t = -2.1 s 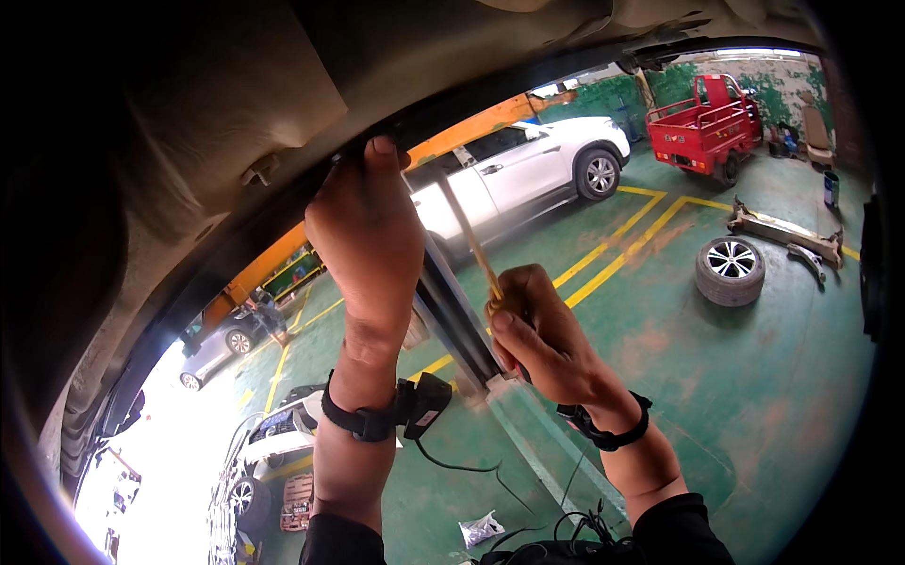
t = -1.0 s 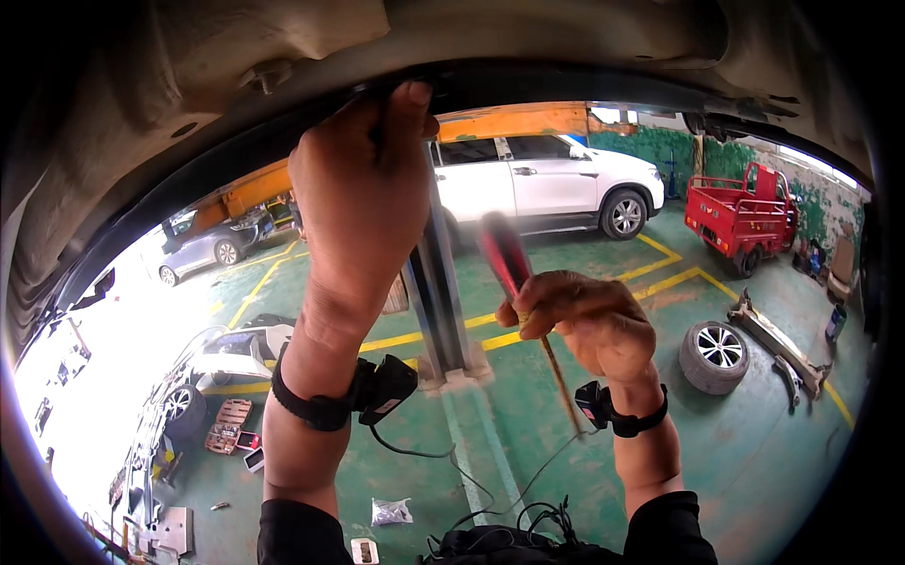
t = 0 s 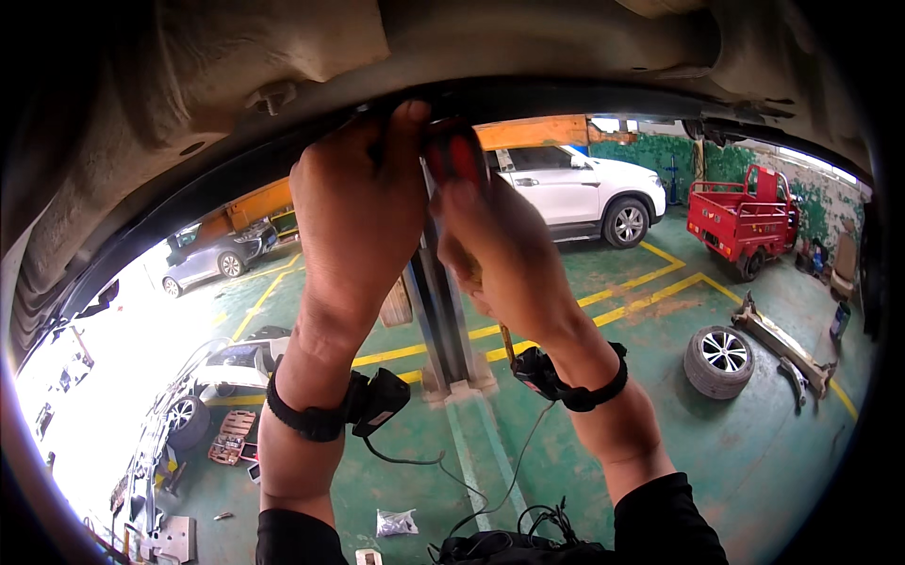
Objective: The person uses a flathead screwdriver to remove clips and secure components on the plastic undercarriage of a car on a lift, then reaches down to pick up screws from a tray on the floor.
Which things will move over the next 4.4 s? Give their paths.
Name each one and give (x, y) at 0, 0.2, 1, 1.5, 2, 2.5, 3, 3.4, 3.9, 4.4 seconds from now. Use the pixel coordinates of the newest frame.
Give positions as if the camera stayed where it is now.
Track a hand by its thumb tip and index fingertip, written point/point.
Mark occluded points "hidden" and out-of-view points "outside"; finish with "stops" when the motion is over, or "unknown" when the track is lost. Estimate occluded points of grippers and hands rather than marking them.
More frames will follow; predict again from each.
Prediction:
red and black flathead screwdriver: (460, 162) (461, 155) (465, 152) (484, 264) (427, 461) (412, 504) (378, 514) (374, 509) (327, 508) (331, 508)
handful of black plastic clips: hidden hidden hidden hidden hidden hidden hidden hidden (296, 535) (315, 528)
left hand: (416, 110)/(409, 147) (417, 108)/(408, 148) (423, 118)/(436, 148) (393, 292)/(420, 334) (421, 465)/(431, 465) (407, 505)/(423, 504) (366, 514)/(386, 518) (336, 509)/(354, 517) (282, 516)/(302, 507) (298, 512)/(320, 494)
right hand: (457, 183)/(438, 219) (458, 182)/(444, 212) (447, 154)/(434, 220) (455, 289)/(454, 270) (422, 475)/(423, 462) (413, 518)/(410, 505) (372, 523)/(378, 514) (359, 516)/(362, 516) (319, 514)/(318, 508) (324, 513)/(319, 502)

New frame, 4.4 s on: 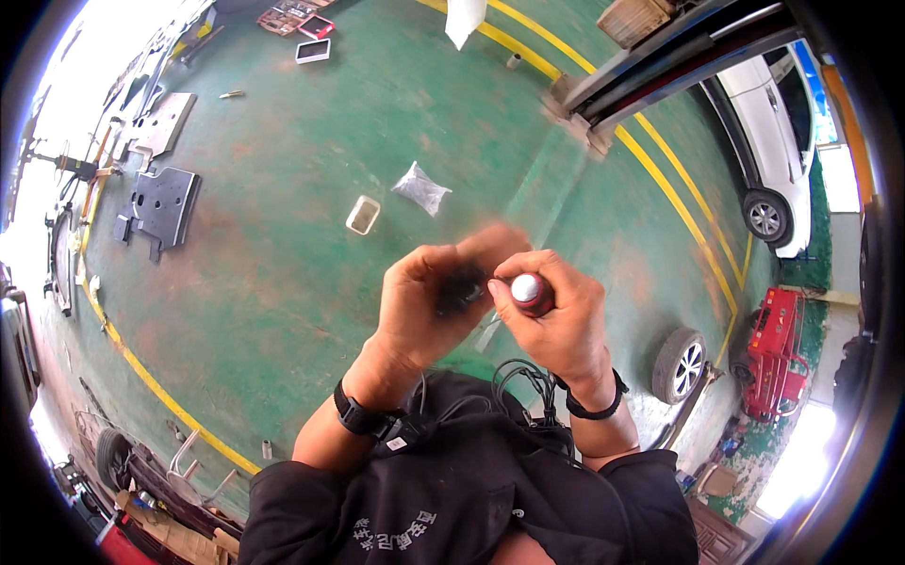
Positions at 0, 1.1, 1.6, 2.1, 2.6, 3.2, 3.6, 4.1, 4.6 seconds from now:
red and black flathead screwdriver: (529, 294) (542, 291) (550, 273) (548, 278) (556, 295) (572, 308) (573, 309) (584, 309) (589, 326)
handful of black plastic clips: (460, 294) hidden hidden hidden hidden hidden hidden hidden (506, 310)
single black push clip: hidden (518, 262) (506, 253) (513, 276) (513, 290) (529, 304) (539, 302) (548, 301) (554, 308)
left hand: (447, 247)/(501, 229) (508, 254)/(521, 247) (503, 262)/(508, 255) (506, 282)/(501, 281) (509, 296)/(497, 290) (523, 296)/(524, 293) (537, 302)/(543, 289) (544, 306)/(548, 295) (537, 305)/(544, 295)
right hand: (501, 285)/(512, 266) (530, 255)/(536, 255) (528, 245)/(533, 249) (522, 278)/(519, 263) (522, 301)/(520, 282) (539, 310)/(543, 297) (546, 304)/(548, 300) (560, 303)/(560, 293) (567, 313)/(569, 301)

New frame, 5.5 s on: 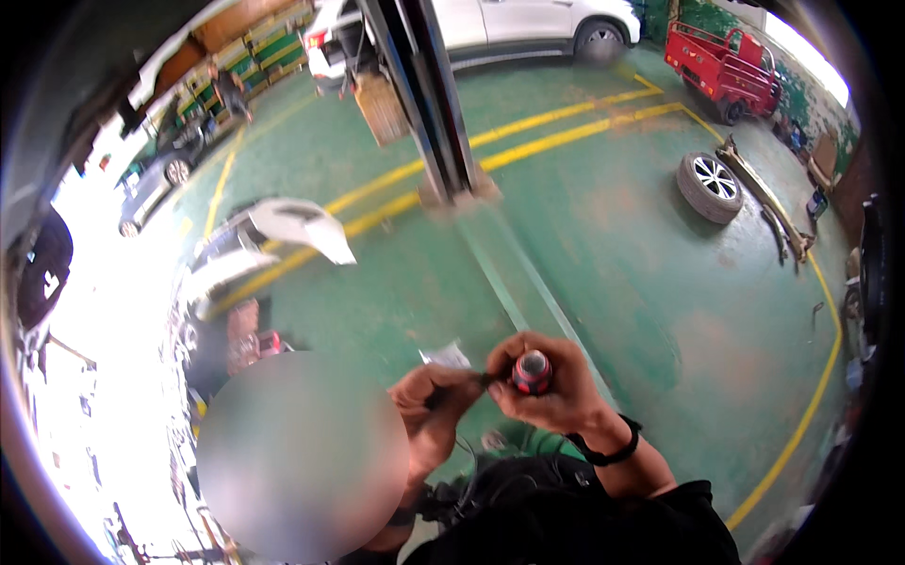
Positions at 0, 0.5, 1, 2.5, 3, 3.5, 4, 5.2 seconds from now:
red and black flathead screwdriver: (530, 374) (624, 227) hidden hidden hidden outside outside (436, 300)
single black push clip: (489, 379) (550, 208) hidden hidden hidden hidden hidden hidden
left hand: (469, 382)/(469, 379) (507, 217)/(512, 205) unknown
right hand: (495, 387)/(498, 373) (558, 231)/(582, 205) unknown

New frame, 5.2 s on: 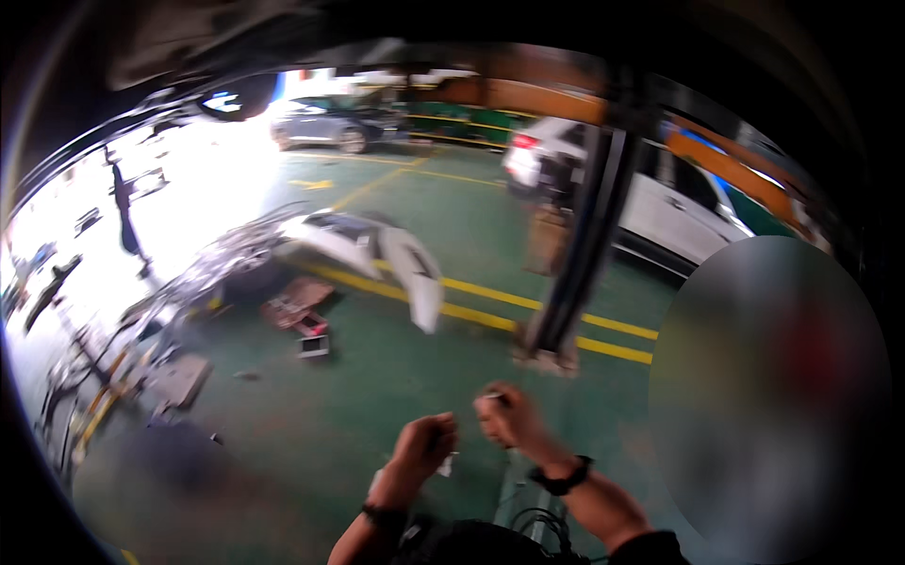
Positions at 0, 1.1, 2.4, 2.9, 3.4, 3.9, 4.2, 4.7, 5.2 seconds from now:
red and black flathead screwdriver: (499, 401) (767, 258) (816, 264) (812, 262) (779, 223) (769, 224) (760, 232) (829, 285) (822, 288)
handful of black plastic clips: hidden hidden (547, 427) (543, 386) (554, 378) (583, 351) (591, 349) (601, 348) (603, 355)
left hand: (445, 422)/(434, 428) (449, 446)/(448, 451) (556, 417)/(554, 416) (554, 378)/(553, 378) (565, 373)/(564, 372) (592, 346)/(591, 345) (601, 347)/(598, 345) (611, 350)/(611, 348) (615, 360)/(615, 360)
right hand: (481, 402)/(480, 406) (760, 159)/(751, 154) (814, 209)/(816, 212) (813, 209)/(814, 217) (778, 174)/(779, 184) (772, 172)/(772, 170) (770, 183)/(771, 179) (843, 234)/(846, 237) (836, 237)/(841, 242)

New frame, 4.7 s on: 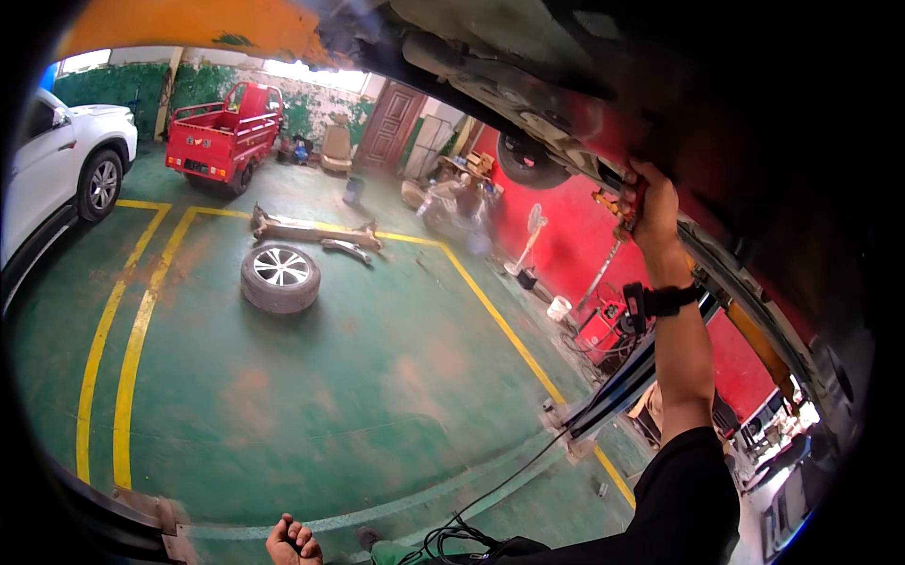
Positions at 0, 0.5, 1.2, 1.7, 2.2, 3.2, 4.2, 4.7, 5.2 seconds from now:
red and black flathead screwdriver: (624, 226) (598, 221) (593, 207) (604, 209) (595, 206) (500, 399) hidden hidden outside
handful of black plastic clips: (291, 540) (296, 531) (337, 440) (356, 406) (374, 374) (379, 376) (411, 476) (422, 472) (450, 469)
left hand: (281, 520)/(284, 522) (292, 510)/(295, 510) (341, 423)/(342, 424) (374, 387)/(367, 390) (388, 369)/(381, 370) (401, 376)/(396, 375) (431, 491)/(430, 499) (455, 488)/(438, 476) (462, 478)/(460, 477)
right hand: (633, 163)/(628, 161) (606, 152)/(602, 152) (599, 134)/(592, 153) (602, 128)/(596, 154) (605, 126)/(595, 153) (499, 389)/(500, 402) outside outside outside

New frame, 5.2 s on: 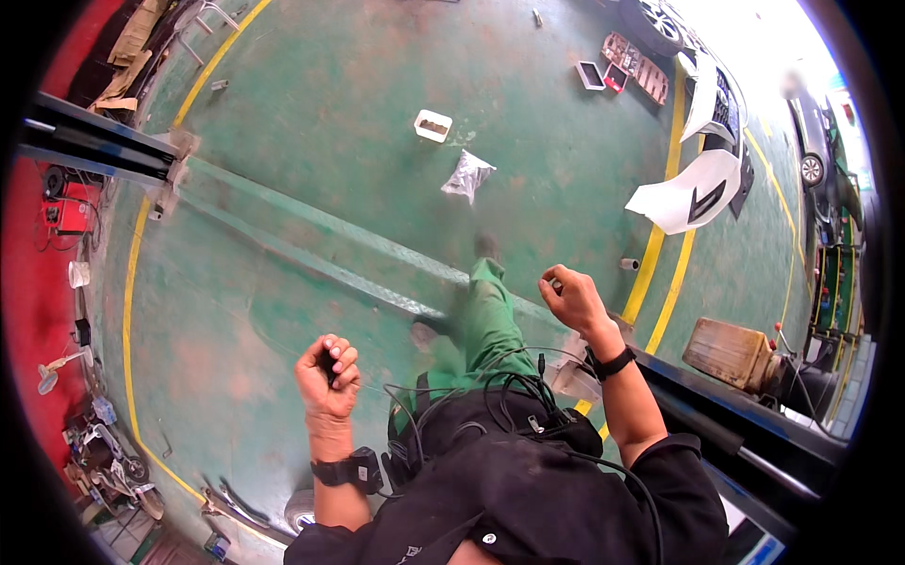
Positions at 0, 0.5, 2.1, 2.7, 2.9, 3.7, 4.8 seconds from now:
red and black flathead screwdriver: (556, 285) hidden (459, 124) stops
handful of black plastic clips: (327, 364) (394, 248) hidden hidden hidden hidden hidden
left hand: (321, 337)/(325, 345) (392, 230)/(399, 216) (438, 144)/(444, 143) stops
right hand: (544, 284)/(550, 281) (540, 188)/(544, 187) (444, 138)/(446, 139) (437, 142)/(436, 137) (434, 140)/(430, 137) (450, 138)/(450, 138) (430, 137)/(430, 132)

